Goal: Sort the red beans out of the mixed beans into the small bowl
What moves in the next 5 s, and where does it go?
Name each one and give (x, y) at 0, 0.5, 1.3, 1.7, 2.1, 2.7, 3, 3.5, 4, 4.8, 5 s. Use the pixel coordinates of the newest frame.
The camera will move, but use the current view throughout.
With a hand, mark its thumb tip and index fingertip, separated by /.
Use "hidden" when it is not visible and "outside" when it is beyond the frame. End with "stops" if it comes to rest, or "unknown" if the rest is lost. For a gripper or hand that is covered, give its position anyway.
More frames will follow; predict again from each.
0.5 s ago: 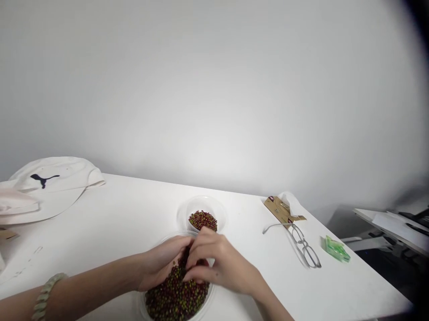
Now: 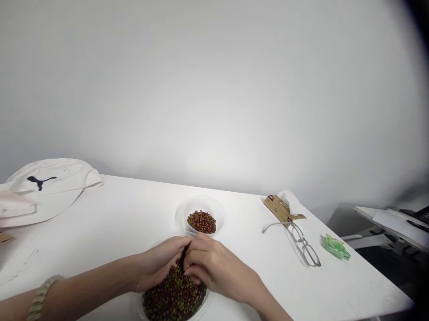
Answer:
handful of mixed red and green beans: (180, 265) (189, 261) (190, 263) (180, 264) (187, 265) (190, 262) (190, 262) (189, 262) (184, 263) (189, 264) (189, 264)
right hand: (189, 270)/(190, 277) (209, 218)/(207, 221) (210, 219)/(208, 219) (184, 293)/(184, 285) (196, 254)/(188, 256) (217, 209)/(213, 207) (219, 208)/(217, 207) (223, 205)/(223, 208) (194, 256)/(190, 253) (210, 222)/(205, 220) (215, 211)/(210, 208)

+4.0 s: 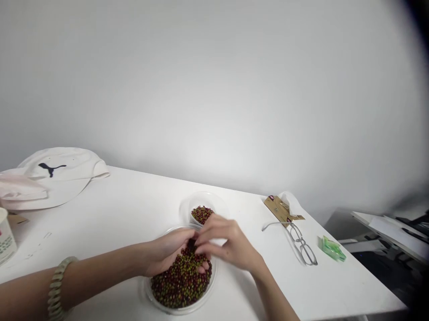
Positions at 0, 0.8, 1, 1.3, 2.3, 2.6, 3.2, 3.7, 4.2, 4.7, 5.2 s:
handful of mixed red and green beans: (191, 252) (196, 253) (196, 253) (195, 252) (183, 256) (195, 252) stops
right hand: (201, 246)/(197, 243) (217, 216)/(212, 214) (221, 206)/(216, 203) (221, 206)/(218, 203) (189, 266)/(183, 271) (211, 223)/(204, 223) (218, 207)/(214, 208) (217, 208)/(218, 211) (215, 210)/(215, 214) (214, 212)/(213, 216) (213, 213)/(212, 217)

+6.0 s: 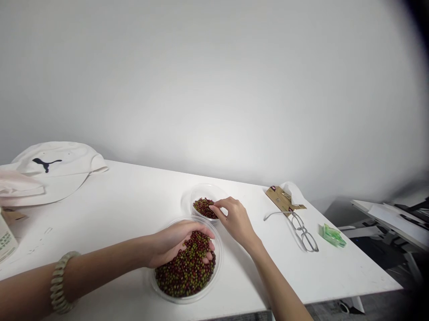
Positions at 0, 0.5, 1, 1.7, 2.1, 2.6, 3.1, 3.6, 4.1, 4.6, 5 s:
right hand: (213, 207)/(213, 210) (213, 207)/(213, 210) (214, 207)/(213, 211) (213, 208)/(213, 211) (213, 208)/(213, 212) (217, 205)/(215, 206) (232, 200)/(230, 200) (251, 202)/(251, 201) (241, 203)/(244, 202) (206, 235)/(204, 235) (210, 219)/(206, 222)

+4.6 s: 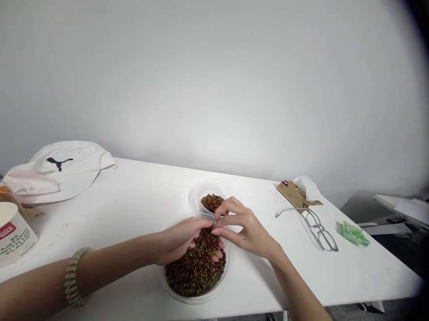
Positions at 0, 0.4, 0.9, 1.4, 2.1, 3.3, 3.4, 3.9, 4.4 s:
left hand: (217, 226)/(223, 247) (218, 228)/(225, 243) (222, 224)/(228, 234) (222, 226)/(230, 241) (216, 253)/(235, 259) (210, 271)/(222, 261) (217, 267)/(223, 260) (214, 219)/(225, 239) (215, 222)/(224, 243)
right hand: (215, 233)/(213, 233) (219, 217)/(215, 220) (222, 207)/(220, 213) (227, 203)/(223, 210) (223, 212)/(217, 214) (217, 222)/(214, 224) (219, 220)/(215, 221) (218, 246)/(212, 235) (220, 238)/(213, 239)

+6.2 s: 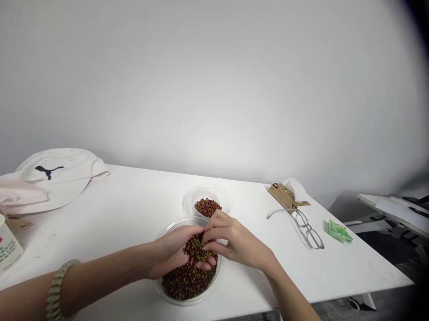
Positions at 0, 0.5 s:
right hand: (205, 246)/(202, 246) (220, 203)/(215, 203)

